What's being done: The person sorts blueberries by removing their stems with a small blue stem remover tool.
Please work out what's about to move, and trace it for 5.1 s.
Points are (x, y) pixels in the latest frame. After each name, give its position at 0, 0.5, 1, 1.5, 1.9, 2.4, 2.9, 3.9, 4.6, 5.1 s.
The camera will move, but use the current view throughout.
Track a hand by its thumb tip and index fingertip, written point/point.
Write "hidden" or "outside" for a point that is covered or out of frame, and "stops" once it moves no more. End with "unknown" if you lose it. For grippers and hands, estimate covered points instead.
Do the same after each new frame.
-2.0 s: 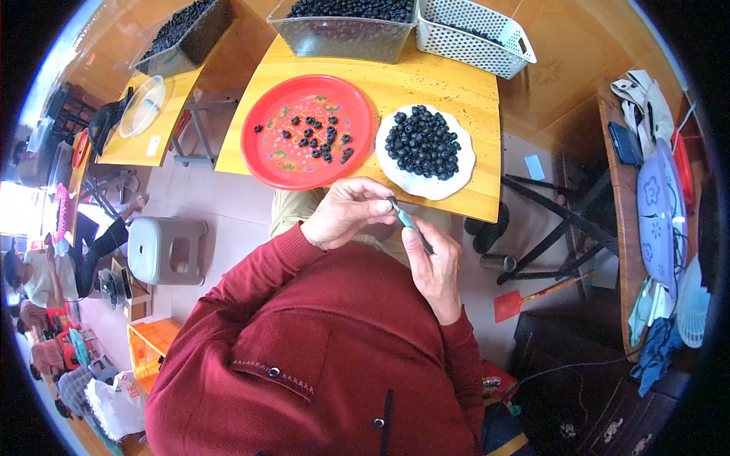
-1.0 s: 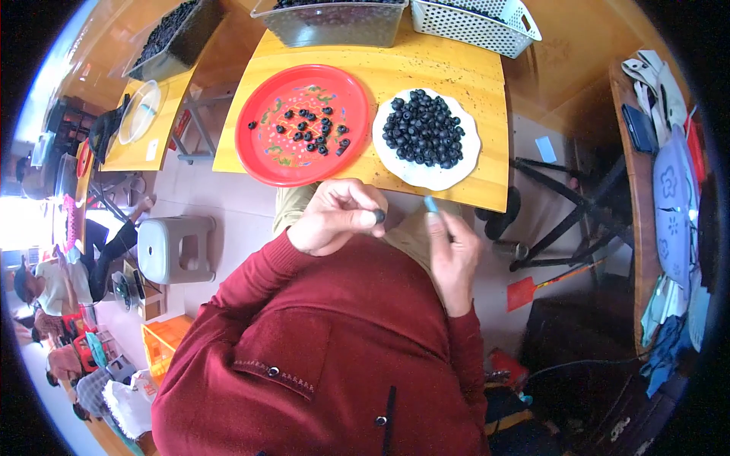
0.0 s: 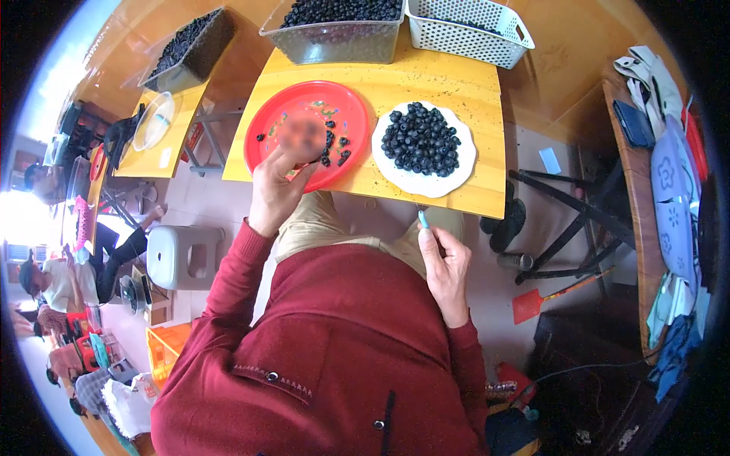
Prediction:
small blue stem remover tool: (424, 222) (438, 231) (441, 236) (442, 236) (442, 228) (432, 210) (434, 208) (421, 231) (417, 240) (418, 245)
blueberry: hidden hidden hidden hidden (411, 212) (413, 217) (410, 217) (397, 209) (396, 218) (395, 226)
left hand: (316, 168)/(314, 159) (402, 196)/(406, 172) (399, 194)/(410, 178) (399, 200)/(409, 193) (407, 220)/(411, 206) (406, 232)/(411, 212) (405, 226)/(406, 212) (390, 217)/(393, 203) (391, 226)/(391, 215) (391, 234)/(392, 227)
right hand: (424, 231)/(421, 225) (439, 239)/(431, 238) (439, 245)/(433, 242) (442, 245)/(434, 244) (426, 231)/(422, 229) (408, 221)/(409, 217) (412, 218)/(407, 218) (417, 235)/(423, 223) (413, 244)/(422, 230) (415, 249)/(423, 235)

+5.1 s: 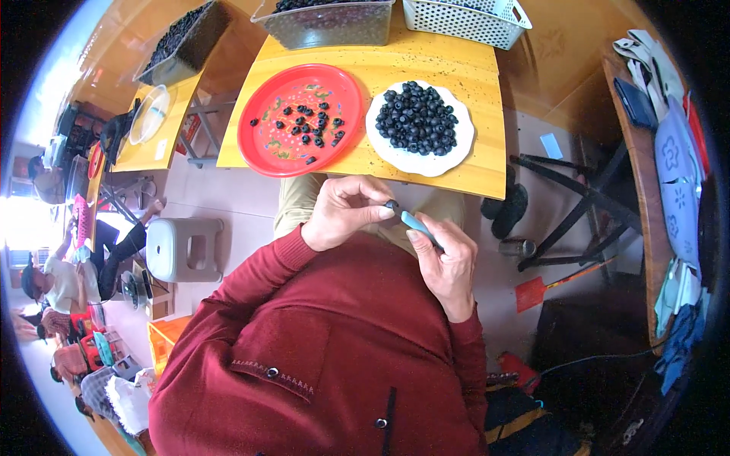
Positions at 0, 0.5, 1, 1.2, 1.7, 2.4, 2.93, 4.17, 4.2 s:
small blue stem remover tool: (416, 226) (433, 227) (419, 233) (420, 234) (443, 226) (414, 207) (424, 206) (438, 223) (438, 222)
blueberry: (391, 205) (392, 214) (392, 212) (392, 212) (389, 232) (394, 225) hidden hidden hidden
left hand: (388, 214)/(388, 207) (388, 223)/(385, 215) (390, 224)/(389, 214) (390, 224)/(389, 215) (385, 241)/(380, 220) (388, 235)/(383, 215) (318, 153)/(315, 143) (411, 171)/(418, 155) (412, 171)/(419, 155)
right hand: (413, 230)/(421, 216) (428, 231)/(431, 217) (414, 237)/(418, 223) (414, 238)/(420, 224) (434, 228)/(438, 216) (402, 219)/(398, 232) (411, 215)/(407, 225) (424, 231)/(419, 235) (424, 231)/(419, 236)

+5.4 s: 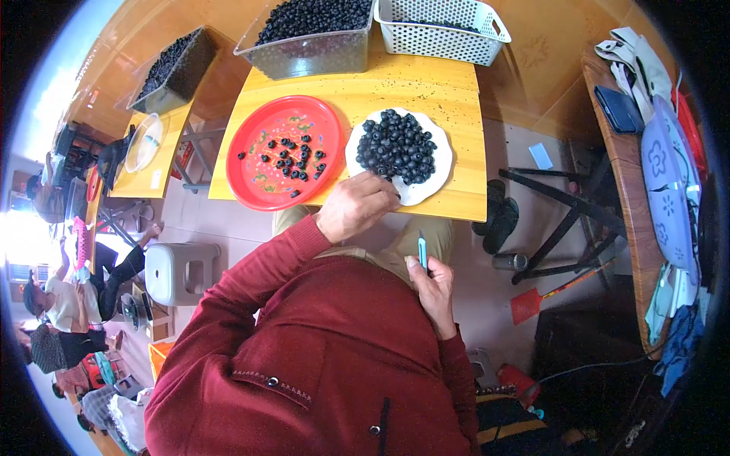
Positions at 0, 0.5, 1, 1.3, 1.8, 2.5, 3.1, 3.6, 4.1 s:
small blue stem remover tool: hidden (417, 236) (378, 221) (365, 221) (364, 226) (362, 236) (369, 239) (407, 225) (379, 233)
blueberry: (397, 196) (371, 194) (354, 197) (344, 199) (333, 208) (341, 215) (344, 219) (342, 241) (358, 227)
left hand: (388, 212)/(393, 204) (361, 195)/(367, 186) (338, 193)/(350, 193) (329, 195)/(339, 196) (319, 205)/(325, 208) (325, 211)/(330, 213) (330, 214)/(335, 217) (332, 232)/(336, 237) (346, 222)/(351, 222)

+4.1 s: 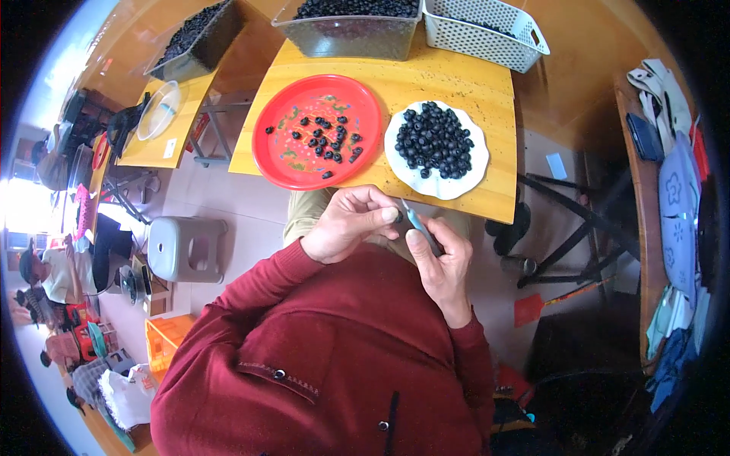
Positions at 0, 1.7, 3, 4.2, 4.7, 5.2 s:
small blue stem remover tool: (419, 225) (458, 245) (412, 213) (425, 218) (416, 224) (440, 218)
blueberry: hidden hidden (396, 188) (390, 208) (401, 225) (356, 172)
left hand: (387, 210)/(391, 210) (418, 205)/(423, 198) (378, 190)/(389, 179) (376, 207)/(385, 201) (389, 220)/(396, 219) (353, 180)/(352, 175)
right hand: (409, 232)/(412, 218) (449, 246)/(445, 259) (410, 220)/(414, 209) (423, 227)/(424, 217) (401, 230)/(401, 217) (425, 226)/(418, 229)

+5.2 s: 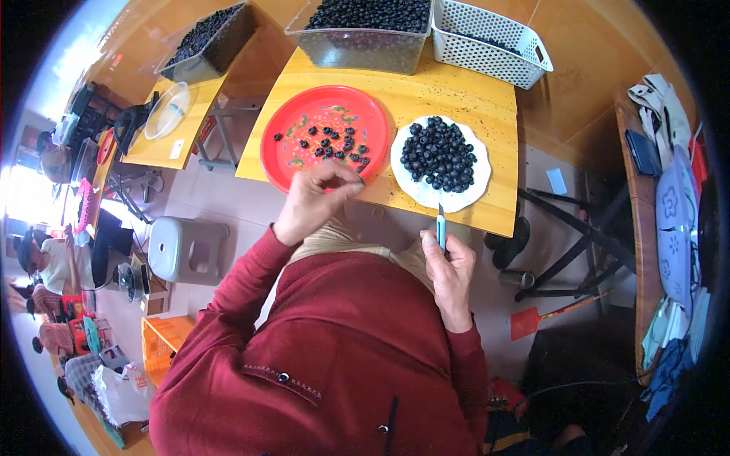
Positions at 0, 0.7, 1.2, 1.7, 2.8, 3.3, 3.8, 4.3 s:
small blue stem remover tool: (441, 229) (454, 246) (459, 253) (459, 253) (443, 228) (442, 221) (435, 224) (427, 232)
blueberry: hidden hidden hidden hidden (424, 221) (417, 222) (411, 210) (412, 211)
left hand: (358, 190)/(357, 184) (419, 200)/(421, 187) (431, 210)/(433, 193) (421, 214)/(427, 206) (413, 209)/(424, 211) (406, 215)/(417, 214) (398, 206)/(409, 203) (397, 205)/(406, 202)
right hand: (427, 237)/(420, 239) (440, 250)/(434, 254) (445, 258)/(439, 262) (445, 258)/(440, 266) (417, 226)/(429, 213) (420, 224)/(418, 214) (427, 229)/(429, 218) (421, 235)/(428, 221)

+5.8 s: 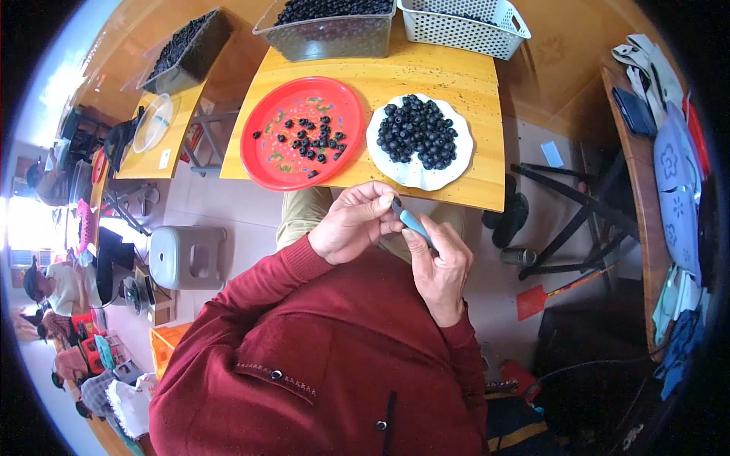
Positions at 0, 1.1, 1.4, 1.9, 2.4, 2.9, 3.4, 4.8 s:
small blue stem remover tool: (415, 226) (443, 219) (445, 220) (450, 230) (451, 232) (450, 234) (450, 234) (431, 207)
blueberry: (396, 202) (338, 157) (342, 148) hidden hidden hidden hidden hidden
blueberry: hidden hidden hidden hidden hidden hidden (419, 177) (410, 211)
left hand: (381, 198)/(391, 195) (333, 162)/(332, 157) (333, 148)/(332, 141) (394, 156)/(394, 146) (397, 162)/(399, 156) (414, 177)/(412, 165) (414, 194)/(415, 175) (403, 219)/(404, 204)
right hand: (408, 230)/(420, 215) (438, 222)/(442, 211) (440, 224)/(444, 214) (445, 233)/(448, 226) (447, 237)/(447, 231) (447, 239)/(446, 234) (446, 240)/(445, 234) (404, 212)/(405, 206)

